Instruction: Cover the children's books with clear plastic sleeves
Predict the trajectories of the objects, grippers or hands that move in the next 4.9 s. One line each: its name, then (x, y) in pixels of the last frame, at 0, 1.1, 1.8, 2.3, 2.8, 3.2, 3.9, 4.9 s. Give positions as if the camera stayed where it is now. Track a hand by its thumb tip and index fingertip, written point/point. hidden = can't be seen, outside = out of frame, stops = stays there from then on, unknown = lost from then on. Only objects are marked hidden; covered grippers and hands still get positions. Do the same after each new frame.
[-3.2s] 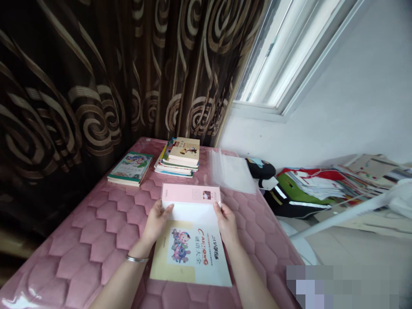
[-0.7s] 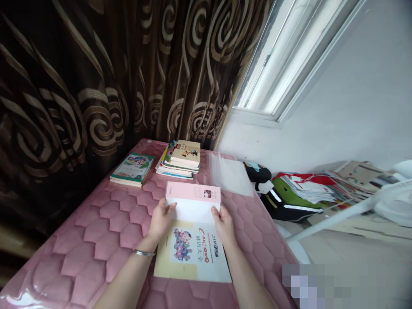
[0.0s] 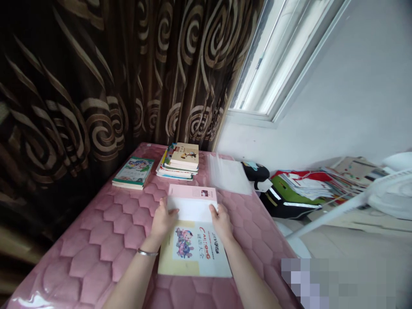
left hand: (174, 209)/(169, 198) (211, 288)/(202, 271) (195, 232)/(190, 214) (196, 206)/(193, 196) (181, 204)/(180, 192) (183, 203)/(181, 191) (186, 202)/(184, 191) (180, 201)/(179, 190)
right hand: (212, 205)/(211, 208) (209, 208)/(205, 204) (193, 214)/(194, 203) (193, 217)/(193, 205) (182, 206)/(186, 199) (197, 202)/(205, 195) (200, 204)/(206, 197) (201, 203)/(206, 196)

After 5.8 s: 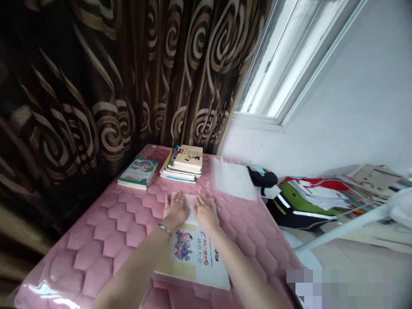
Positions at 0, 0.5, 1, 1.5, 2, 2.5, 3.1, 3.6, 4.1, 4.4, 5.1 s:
left hand: (186, 205)/(185, 194) (185, 207)/(184, 196) (190, 220)/(186, 210) (189, 221)/(186, 210) (190, 220)/(186, 210) (190, 221)/(186, 210) (190, 221)/(186, 210) (190, 220)/(187, 208) (201, 221)/(199, 209) (216, 219)/(211, 207) (216, 220)/(210, 207)
right hand: (194, 205)/(194, 198) (205, 207)/(209, 200) (181, 201)/(187, 201) (171, 191)/(180, 193) (170, 203)/(177, 202) (171, 194)/(178, 196) (172, 191)/(177, 195) (208, 216)/(206, 209) (214, 213)/(209, 214) (215, 210)/(213, 212) (211, 201)/(216, 203)

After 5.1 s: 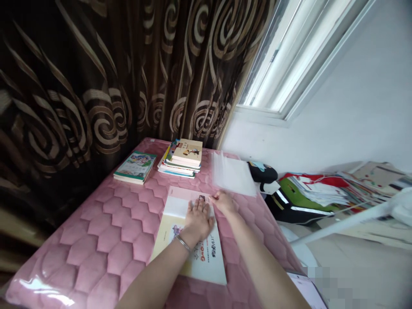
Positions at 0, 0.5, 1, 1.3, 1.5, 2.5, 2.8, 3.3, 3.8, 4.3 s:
children's book with pink cover flap: (189, 228) (189, 229) (189, 228) (189, 228) (189, 228) (189, 227) (189, 226) (189, 228) (190, 228) (178, 223)
clear plastic book sleeve: (190, 194) (190, 194) (190, 195) (191, 195) (190, 194) (189, 195) (190, 195) (191, 196) (186, 194) (148, 210)
left hand: (214, 216)/(208, 203) (213, 217)/(208, 203) (213, 216)/(206, 203) (213, 216)/(206, 203) (213, 216)/(206, 202) (176, 195)/(178, 187) (176, 194)/(178, 190) (180, 195)/(179, 183) (172, 197)/(173, 188) (144, 222)/(143, 225)
right hand: (209, 197)/(214, 198) (209, 195)/(214, 199) (209, 203)/(214, 203) (208, 199)/(213, 202) (210, 192)/(214, 197) (206, 202)/(202, 195) (215, 232)/(216, 223) (213, 265)/(211, 254) (220, 259)/(217, 245) (209, 200)/(207, 196)

